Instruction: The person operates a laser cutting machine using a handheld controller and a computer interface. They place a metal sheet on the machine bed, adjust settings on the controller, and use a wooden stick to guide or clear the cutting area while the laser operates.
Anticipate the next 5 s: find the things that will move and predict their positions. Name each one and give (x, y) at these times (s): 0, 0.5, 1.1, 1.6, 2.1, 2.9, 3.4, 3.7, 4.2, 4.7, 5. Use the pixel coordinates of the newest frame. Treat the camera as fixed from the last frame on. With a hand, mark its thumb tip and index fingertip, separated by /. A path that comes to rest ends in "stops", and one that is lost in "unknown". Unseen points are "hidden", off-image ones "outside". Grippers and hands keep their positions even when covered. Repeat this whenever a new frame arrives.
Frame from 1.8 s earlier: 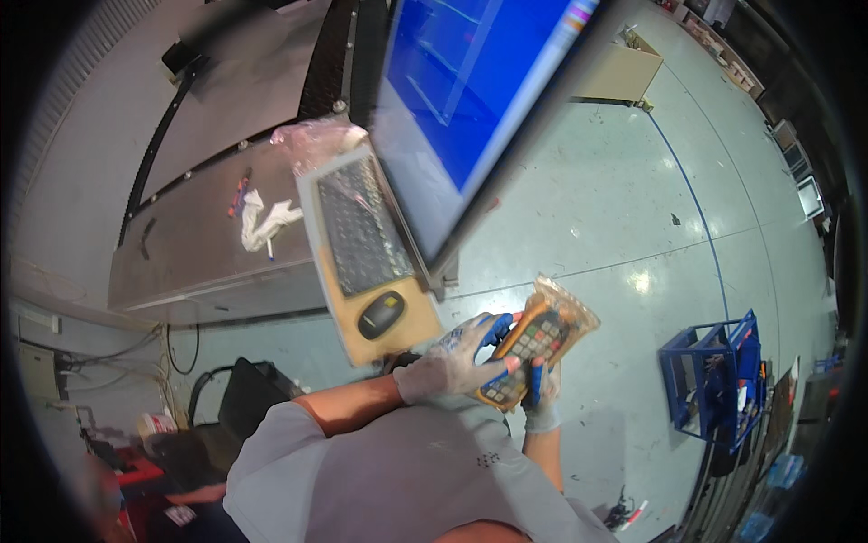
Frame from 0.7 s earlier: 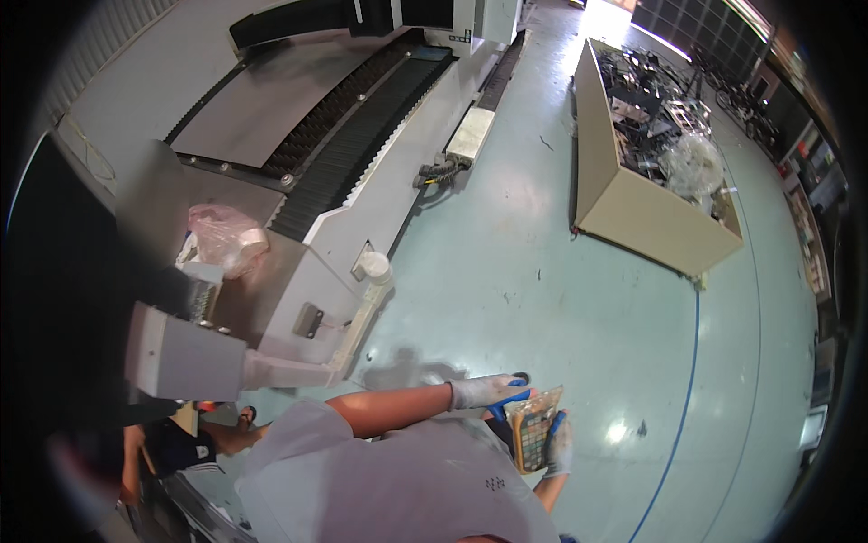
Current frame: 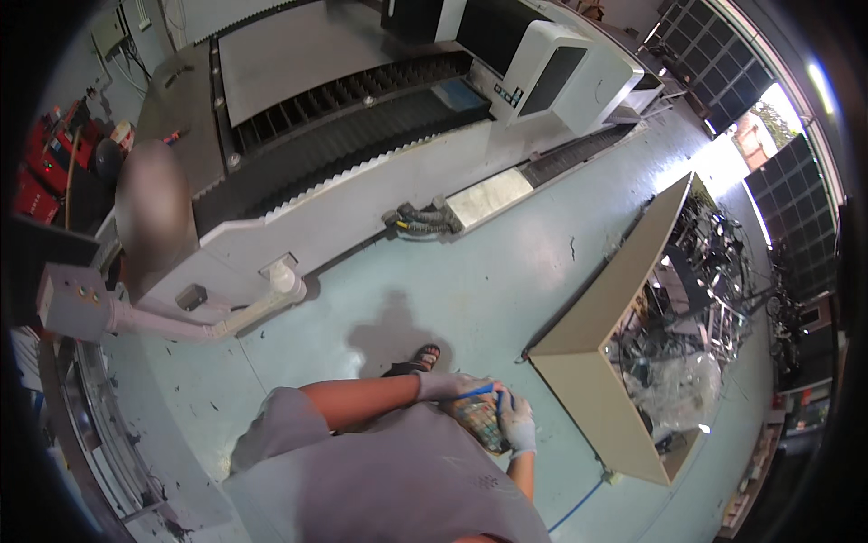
orange handheld controller in plastic wrap: (480, 418) (609, 346) (696, 232) (688, 193) (658, 143) (630, 84) stops
large metal sheet: (305, 52) (305, 52) (305, 52) (305, 52) (305, 52) (305, 52) (520, 43) (519, 42) (515, 36) stops
left hand: (487, 398)/(494, 396) (622, 330)/(621, 327) (698, 226)/(695, 233) (689, 191)/(690, 194) (643, 123)/(644, 130) (611, 83)/(612, 90) (615, 87)/(609, 89) (626, 102)/(619, 103) (643, 150)/(642, 154) (650, 166)/(648, 171) (651, 170)/(649, 175)
right hand: (502, 397)/(504, 390) (623, 327)/(608, 325) (636, 202)/(628, 196) (652, 170)/(644, 171) (662, 146)/(657, 145) (628, 76)/(623, 77) (594, 59)/(593, 59) (593, 56)/(592, 56) (592, 54)/(588, 53) stops

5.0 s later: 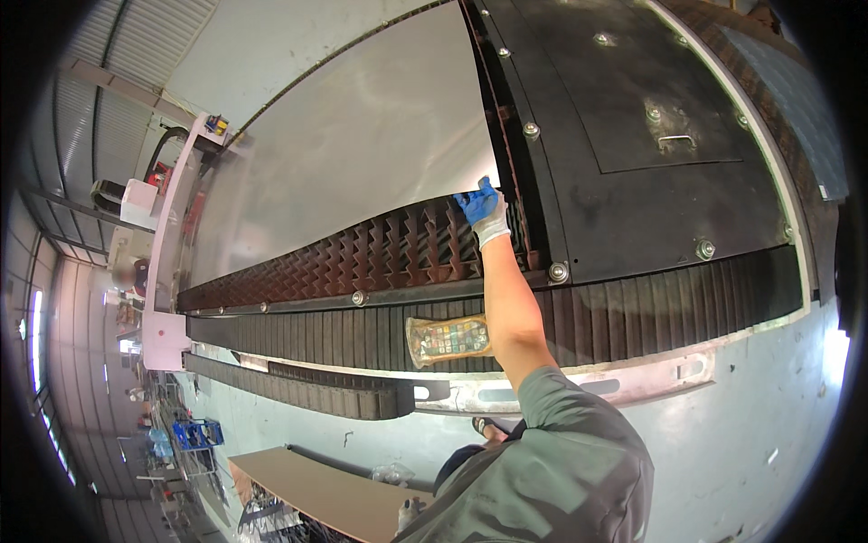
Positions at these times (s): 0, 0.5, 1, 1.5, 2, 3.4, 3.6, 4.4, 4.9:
orange handheld controller in plastic wrap: (452, 339) (452, 339) (452, 339) (452, 339) (456, 326) (249, 442) (235, 444) (219, 427) (200, 417)
left hand: (412, 495)/(419, 495) (423, 499)/(423, 496) (420, 475)/(424, 475) (419, 465)/(427, 466) (417, 465)/(426, 464) (251, 449)/(252, 444) (239, 448)/(241, 447) (219, 431)/(223, 430) (201, 422)/(203, 420)
right hand: (484, 174)/(475, 168) (484, 172)/(476, 166) (494, 174)/(486, 170) (449, 312)/(453, 285) (477, 352)/(476, 305) (250, 439)/(254, 434) (234, 440)/(239, 438) (215, 427)/(221, 422) (199, 417)/(203, 416)

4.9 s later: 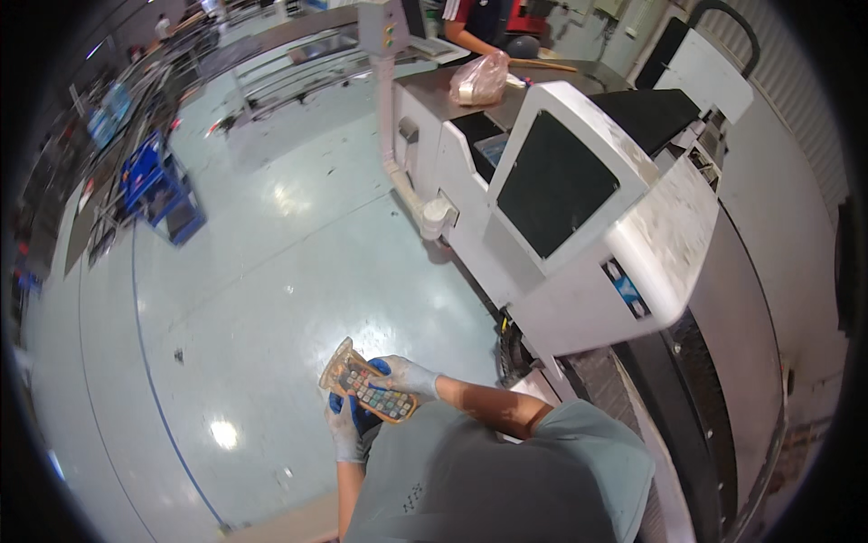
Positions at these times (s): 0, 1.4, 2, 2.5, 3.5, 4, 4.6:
orange handheld controller in plastic wrap: (369, 386) (310, 107) (341, 74) (373, 60) (427, 38) (451, 52) (393, 74)
left hand: (349, 390)/(348, 380) (303, 101)/(306, 106) (335, 66)/(338, 71) (369, 51)/(375, 54) (425, 35)/(428, 39) (445, 43)/(450, 47) (455, 62)/(462, 68)
right hand: (365, 382)/(366, 377) (311, 99)/(313, 110) (343, 69)/(346, 78) (376, 63)/(382, 67) (421, 33)/(430, 39) (439, 50)/(455, 57) (397, 72)/(386, 81)

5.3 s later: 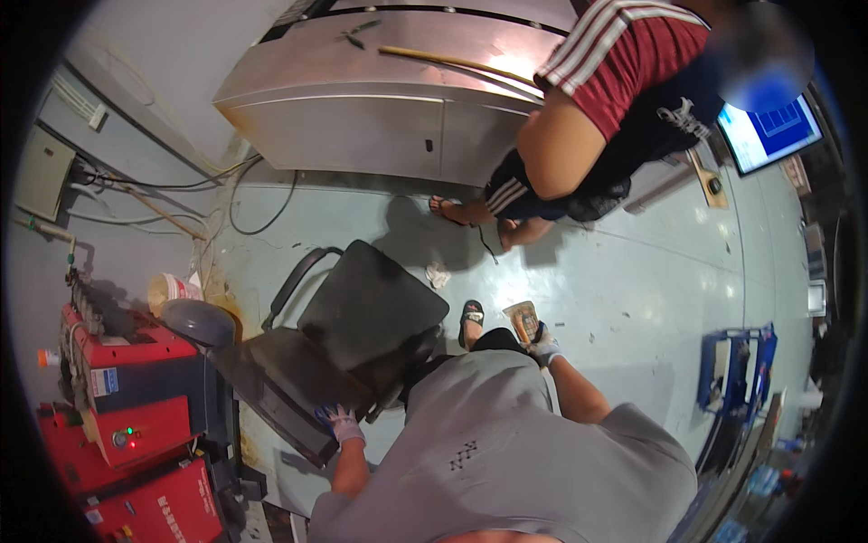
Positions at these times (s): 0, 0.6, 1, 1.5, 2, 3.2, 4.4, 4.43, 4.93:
orange handheld controller in plastic wrap: (525, 324) (555, 333) (535, 272) (420, 148) (370, 87) stops
black chair with armrests: (336, 348) (334, 364) (306, 359) (306, 359) hidden hidden hidden hidden hidden
long bamboo stick: (468, 64) (468, 64) (468, 64) (468, 64) (468, 64) (440, 52) (342, 23) (360, 12) (488, 27)
left hand: (354, 427)/(350, 408) (411, 332)/(412, 339) (373, 301)/(369, 312) (279, 211)/(281, 220) (328, 239)/(328, 250) (350, 91)/(356, 99) (285, 71)/(292, 72) (287, 78)/(288, 76) (282, 101)/(277, 96)
right hand: (517, 344)/(533, 325) (548, 340)/(553, 341) (523, 285)/(530, 287) (419, 166)/(440, 134) (424, 88)/(437, 71) (469, 75)/(467, 68) (395, 94)/(405, 94) (400, 94)/(409, 96) (477, 87)/(478, 97)

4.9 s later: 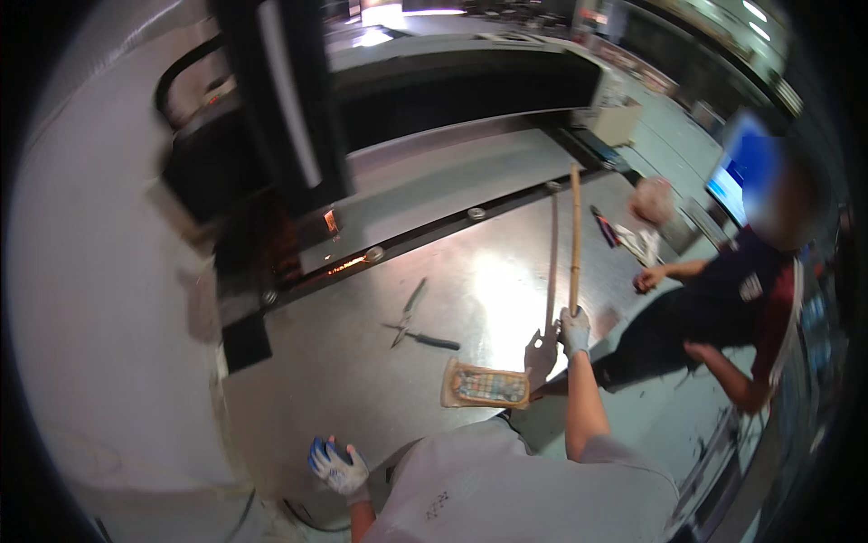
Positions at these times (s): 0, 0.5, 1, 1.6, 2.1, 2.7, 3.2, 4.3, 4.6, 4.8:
long bamboo stick: (576, 247) (449, 253) (394, 293) (379, 288) (371, 273) (371, 286) (369, 284) (363, 273) stops
right hand: (564, 308)/(565, 315) (520, 335)/(526, 321) (466, 349)/(467, 337) (449, 350)/(450, 328) (437, 333)/(440, 315) (435, 331)/(415, 303) (418, 323)/(413, 304) (403, 316)/(395, 307) (403, 314)/(394, 304) (407, 310)/(398, 299)

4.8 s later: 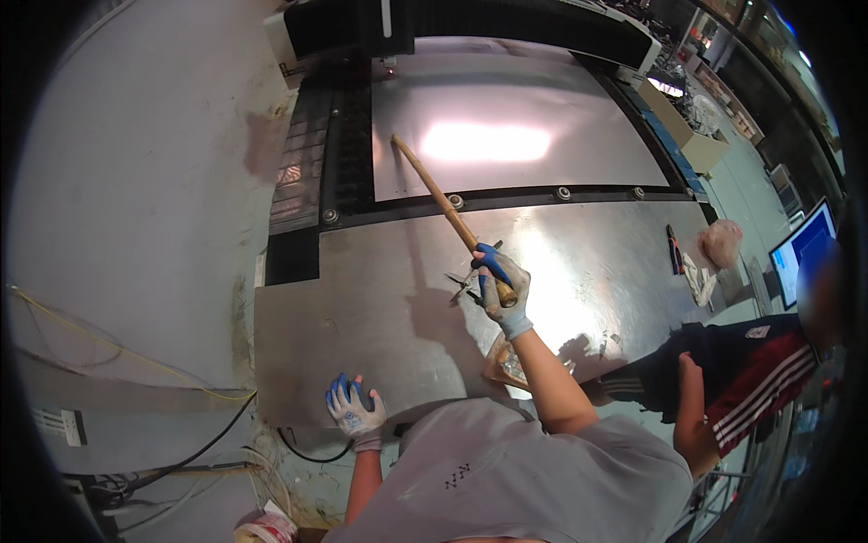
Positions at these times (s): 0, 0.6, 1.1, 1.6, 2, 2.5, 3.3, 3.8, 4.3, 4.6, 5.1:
long bamboo stick: (452, 213) (451, 212) (451, 215) (450, 217) (449, 216) (449, 214) (429, 156) (428, 143) (458, 208) (465, 227) (469, 228)
right hand: (484, 269)/(478, 255) (487, 267)/(481, 255) (485, 271)/(478, 260) (481, 270)/(476, 259) (482, 269)/(476, 257) (482, 268)/(476, 255) (451, 196)/(448, 184) (447, 178)/(444, 166) (494, 267)/(488, 254) (509, 293)/(503, 279) (514, 288)/(507, 272)

